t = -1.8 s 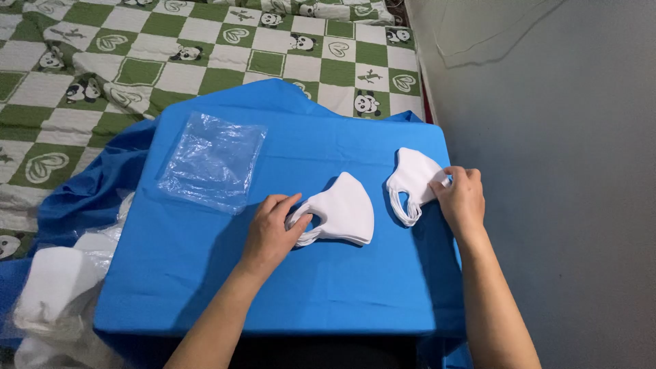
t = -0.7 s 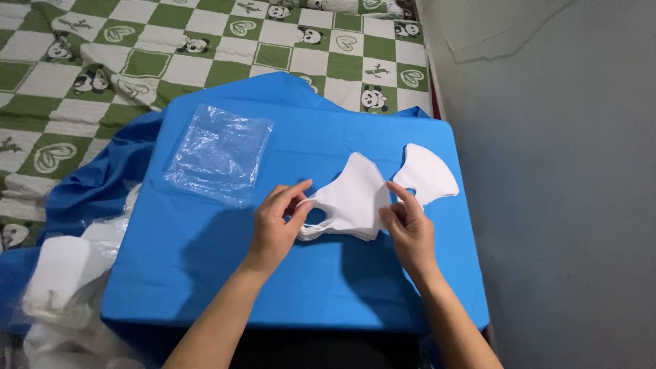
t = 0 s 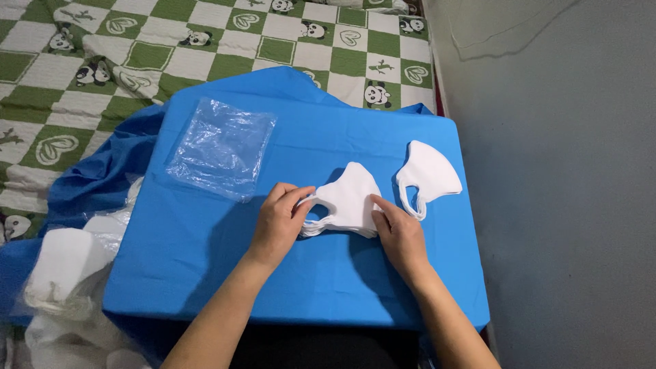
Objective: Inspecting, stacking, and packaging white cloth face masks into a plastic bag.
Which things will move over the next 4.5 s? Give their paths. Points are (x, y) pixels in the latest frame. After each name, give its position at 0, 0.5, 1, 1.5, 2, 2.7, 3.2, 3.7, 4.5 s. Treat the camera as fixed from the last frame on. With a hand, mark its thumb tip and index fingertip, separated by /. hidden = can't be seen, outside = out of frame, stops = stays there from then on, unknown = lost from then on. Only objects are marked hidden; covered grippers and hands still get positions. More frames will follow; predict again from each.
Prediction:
white cloth face mask: (429, 171) (429, 171) (429, 171) (429, 169) (429, 167) (362, 190) (351, 195) stops
left hand: (309, 204)/(314, 189) (305, 208)/(317, 190) (314, 210)/(310, 187) (315, 209)/(310, 187) (317, 210)/(307, 188) (328, 207)/(325, 175) (314, 207)/(315, 187) (308, 206)/(314, 187) (313, 204)/(308, 180)
right hand: (375, 214)/(373, 194) (377, 213)/(372, 197) (387, 209)/(384, 190) (429, 180)/(442, 158) (435, 182)/(454, 162) (391, 201)/(393, 180) (377, 206)/(371, 185) (378, 207)/(371, 194) (440, 181)/(457, 170)

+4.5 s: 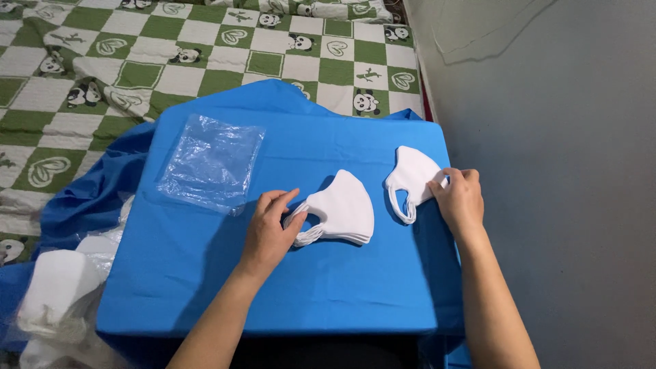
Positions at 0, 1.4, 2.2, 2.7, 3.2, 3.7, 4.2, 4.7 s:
white cloth face mask: (417, 174) (340, 200) (342, 203) (344, 206) (344, 206) (344, 206) (344, 206) hidden
white cloth face mask: hidden (418, 175) (418, 175) (415, 175) (414, 172) (416, 172) (390, 180) (347, 201)
left hand: (304, 214)/(298, 191) (302, 209)/(303, 190) (301, 219)/(302, 202) (309, 215)/(298, 193) (307, 213)/(299, 192) (308, 214)/(298, 192) (324, 221)/(305, 177) (301, 206)/(299, 183)
right hand: (429, 185)/(445, 173) (370, 212)/(371, 188) (368, 218)/(357, 203) (425, 184)/(447, 157) (424, 182)/(437, 163) (443, 174)/(445, 169) (423, 182)/(425, 176) (380, 207)/(383, 185)

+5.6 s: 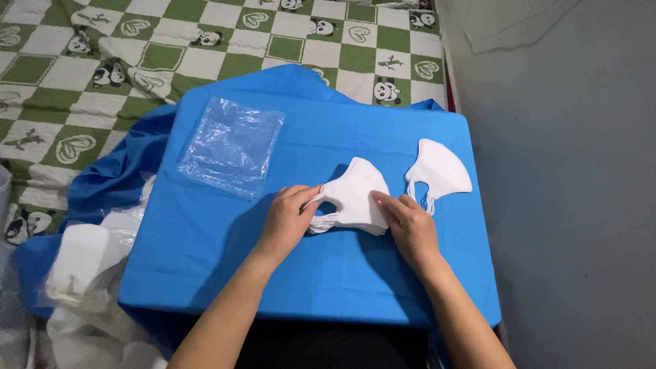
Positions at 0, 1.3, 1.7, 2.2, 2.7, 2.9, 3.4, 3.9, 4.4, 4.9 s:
white cloth face mask: (440, 169) (434, 171) (424, 167) (361, 187) (357, 194) (358, 194) (360, 196) (360, 196) hidden hidden
white cloth face mask: hidden hidden hidden (437, 171) (437, 171) (437, 171) (433, 171) (428, 176) (366, 199) (358, 195)
left hand: (314, 205)/(323, 187) (328, 204)/(319, 180) (331, 205)/(327, 177) (315, 191)/(317, 171) (315, 207)/(319, 187) (319, 206)/(317, 184) (326, 201)/(313, 176) (327, 201)/(317, 175) (342, 222)/(328, 175) (318, 198)/(319, 180)
right hand: (382, 205)/(374, 196) (460, 177)/(460, 166) (454, 167)/(460, 162) (396, 193)/(399, 174) (381, 203)/(374, 193) (388, 203)/(382, 187) (443, 185)/(465, 156) (452, 180)/(461, 159) (407, 202)/(405, 191) (392, 199)/(388, 180)

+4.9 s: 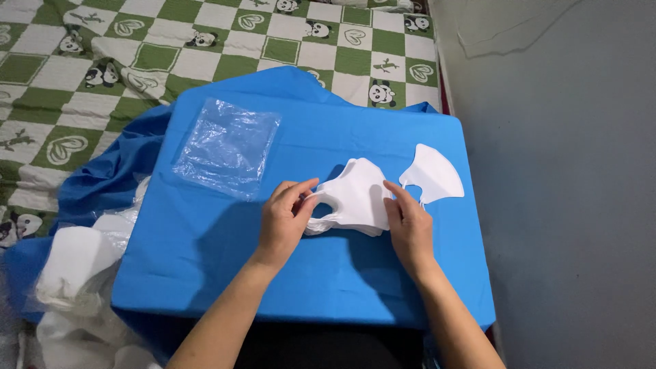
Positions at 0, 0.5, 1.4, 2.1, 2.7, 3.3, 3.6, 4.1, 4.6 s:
stack of white face masks: (353, 203) (353, 203) (353, 203) (353, 203) (353, 203) (355, 199) (353, 198) (359, 231) (356, 233)
white cloth face mask: (433, 174) (433, 174) (425, 174) (421, 168) (366, 183) (357, 192) (357, 191) hidden hidden
left hand: (316, 197)/(317, 180) (316, 207)/(317, 187) (321, 200)/(312, 176) (327, 200)/(323, 174) (317, 189)/(319, 168) (353, 184)/(324, 168) (357, 194)/(339, 179) (361, 246)/(354, 202) (361, 245)/(360, 211)
right hand: (389, 200)/(386, 181) (380, 204)/(373, 192) (433, 184)/(456, 166) (436, 171)/(443, 169) (389, 190)/(393, 181) (365, 209)/(393, 182) (362, 213)/(390, 183) (380, 258)/(386, 209) (370, 254)/(399, 202)

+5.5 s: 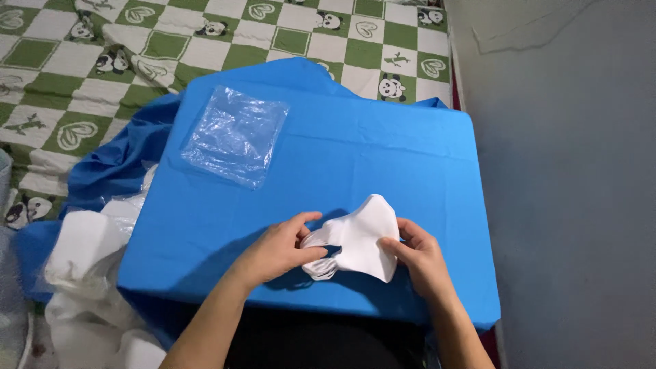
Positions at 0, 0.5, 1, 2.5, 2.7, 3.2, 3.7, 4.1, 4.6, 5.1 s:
clear plastic bag: (236, 136) (236, 136) (281, 149) (354, 165) (355, 167) (344, 175) (340, 171) (337, 172) (343, 167) (341, 164)
stack of white face masks: (361, 241) (359, 243) (359, 242) (342, 224) (343, 224) (342, 223) (338, 219) (334, 217) (335, 202) (341, 179)
left hand: (316, 256)/(317, 221) (215, 157)/(236, 125) (255, 178)/(269, 153) (335, 194)/(332, 172) (340, 202)/(305, 164) (336, 206)/(332, 185) (334, 201)/(326, 184) (337, 196)/(328, 184) (312, 192)/(314, 171) (311, 199)/(319, 157)
right hand: (383, 242)/(384, 223) (381, 243)/(380, 225) (380, 243)/(377, 226) (365, 220)/(361, 199) (363, 220)/(363, 200) (358, 225)/(360, 198) (367, 246)/(338, 198) (361, 226)/(335, 194) (359, 206)/(342, 179) (362, 180)/(330, 161)

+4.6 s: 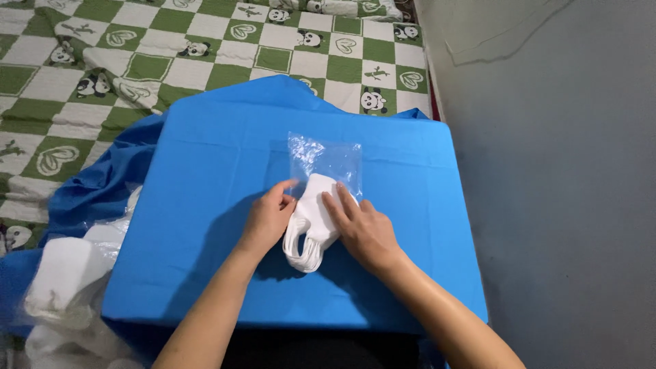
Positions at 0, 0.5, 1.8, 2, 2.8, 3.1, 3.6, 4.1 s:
clear plastic bag: (324, 179) (322, 177) (308, 171) (308, 174) (311, 182) stops
stack of white face masks: (318, 215) (323, 191) (314, 164) (314, 165) (314, 173) stops
left hand: (295, 205)/(296, 185) (294, 213)/(300, 171) (294, 195)/(294, 168) (302, 206)/(293, 167) (300, 200)/(306, 176) (292, 196)/(298, 171) stops
right hand: (343, 218)/(323, 191) (344, 191)/(310, 174) (332, 197)/(327, 169) (332, 209)/(323, 180) (319, 208)/(326, 173) (329, 201)/(325, 180) stops

